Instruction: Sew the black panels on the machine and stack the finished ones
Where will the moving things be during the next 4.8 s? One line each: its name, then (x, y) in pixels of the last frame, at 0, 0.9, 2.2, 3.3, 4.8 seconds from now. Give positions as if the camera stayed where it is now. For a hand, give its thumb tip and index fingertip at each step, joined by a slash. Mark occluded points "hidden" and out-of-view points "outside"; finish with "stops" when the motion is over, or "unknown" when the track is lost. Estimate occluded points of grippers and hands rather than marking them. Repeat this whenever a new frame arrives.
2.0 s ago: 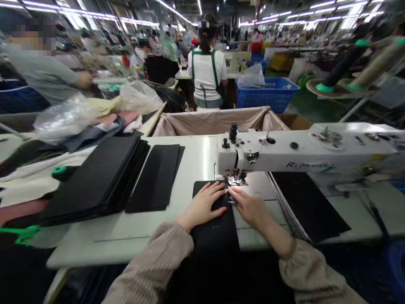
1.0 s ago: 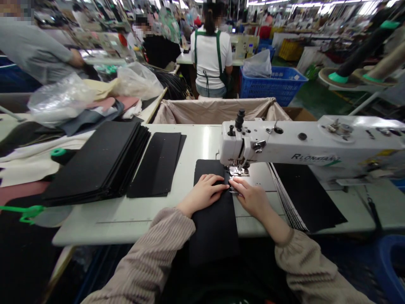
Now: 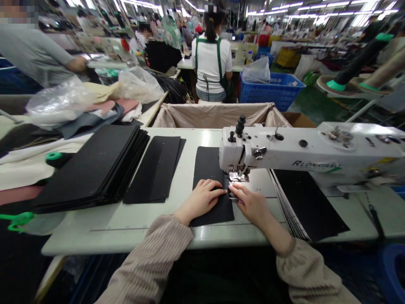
black panel: (212, 183) (209, 160) (209, 151) (209, 152) (229, 225)
metal thread snips: (234, 198) (233, 198) (234, 197) (237, 197) (287, 247)
left hand: (218, 196)/(228, 193) (218, 193)/(226, 186) (221, 184)/(226, 174) (217, 178)/(222, 168) (274, 235)/(275, 237)
right hand: (239, 199)/(230, 187) (239, 200)/(230, 187) (240, 199)/(231, 188) (240, 198)/(233, 189) (288, 253)/(287, 253)

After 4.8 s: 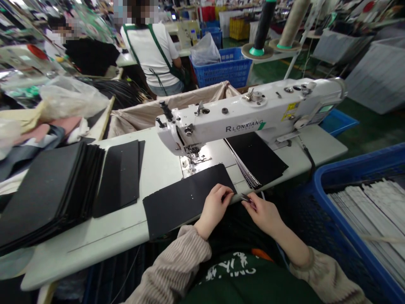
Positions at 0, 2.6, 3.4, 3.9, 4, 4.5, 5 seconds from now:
black panel: (189, 199) (31, 194) stops
black panel: (256, 156) (260, 158) (183, 233) (178, 220) (184, 216) (188, 211) (189, 209)
metal thread snips: (246, 199) (266, 187) (198, 194) (197, 178) stops
left hand: (232, 193)/(234, 195) (57, 220)/(53, 203) (191, 209)/(195, 193) (185, 196)/(184, 177) (189, 191)/(189, 174) (193, 187)/(191, 169) (193, 187)/(191, 169)
right hand: (246, 203)/(247, 203) (264, 188)/(257, 176) (191, 198)/(185, 192) (201, 178)/(193, 168) stops

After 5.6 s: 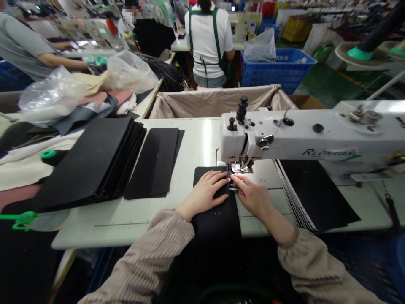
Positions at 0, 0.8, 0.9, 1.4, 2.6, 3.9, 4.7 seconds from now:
black panel: (216, 220) (215, 199) (215, 196) (213, 179) (210, 150) (209, 144) (216, 227)
metal thread snips: (235, 189) (235, 189) (235, 189) (236, 189) (236, 190) (238, 189) (285, 218)
left hand: (227, 196)/(232, 181) (225, 192)/(231, 183) (225, 192)/(232, 183) (224, 191)/(232, 183) (223, 185)/(228, 177) (223, 180)/(223, 164) (215, 249)/(227, 231)
right hand: (238, 189)/(232, 177) (239, 189)/(232, 177) (239, 189)/(232, 177) (239, 189)/(232, 177) (240, 190)/(233, 178) (241, 190)/(234, 179) (278, 217)/(271, 209)

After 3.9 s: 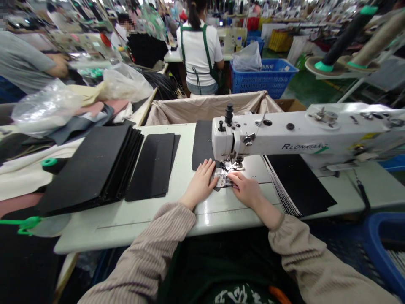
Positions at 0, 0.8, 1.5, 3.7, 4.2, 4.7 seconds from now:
black panel: (204, 145) (209, 212) (218, 207) hidden (92, 164) (91, 165)
black panel: (297, 182) (297, 182) (297, 182) (297, 182) (297, 182) (267, 203)
metal thread snips: (232, 185) (273, 205) (270, 229) (261, 174) (240, 169) (235, 181)
left hand: (218, 177)/(217, 164) (213, 239)/(223, 222) (263, 226)/(262, 227) unknown
right hand: (235, 186)/(228, 176) (267, 205)/(261, 199) (273, 236)/(274, 239) (251, 174)/(247, 180) (241, 168)/(239, 173) unknown

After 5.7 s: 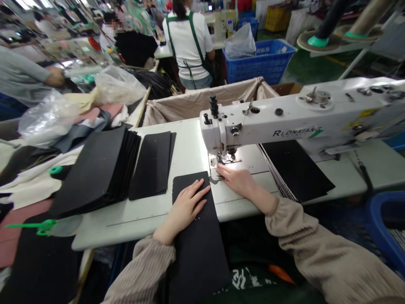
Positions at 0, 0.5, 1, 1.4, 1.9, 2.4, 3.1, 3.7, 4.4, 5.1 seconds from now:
black panel: (197, 230) (212, 207) (212, 204) (211, 204) (210, 202) (207, 197) (205, 180) (202, 163) (197, 150) (195, 140)
metal thread snips: (219, 177) (226, 176) (225, 177) (225, 177) (226, 177) (225, 177) (225, 177) (226, 177) stops
left hand: (204, 201)/(210, 187) (222, 186)/(222, 168) (222, 185)/(221, 168) (222, 185)/(222, 167) (220, 183)/(221, 167) (218, 179)/(221, 170) (216, 178)/(221, 170) (214, 177)/(220, 169) (213, 175)/(219, 168) (214, 171)/(217, 161)

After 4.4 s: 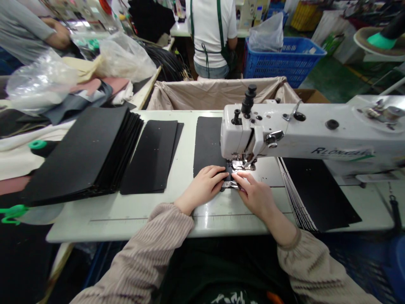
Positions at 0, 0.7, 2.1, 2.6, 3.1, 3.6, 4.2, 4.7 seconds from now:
black panel: (209, 150) (210, 138) (209, 138) (176, 215) (210, 216) stops
metal thread snips: (236, 187) (238, 187) (239, 186) (244, 186) (293, 228) (274, 239) (266, 235) (270, 234)
left hand: (222, 182)/(230, 175) (223, 176)/(228, 166) (221, 169)/(222, 157) (191, 237)/(192, 219) (235, 239)/(239, 225) (262, 237)/(260, 231) (260, 241)/(261, 241) (202, 246)/(209, 227)
right hand: (241, 188)/(233, 175) (242, 188)/(235, 175) (241, 187)/(235, 176) (243, 187)/(238, 179) (286, 224)/(277, 216) (277, 246)/(277, 245) (270, 244)/(270, 245) (267, 237)/(264, 221)

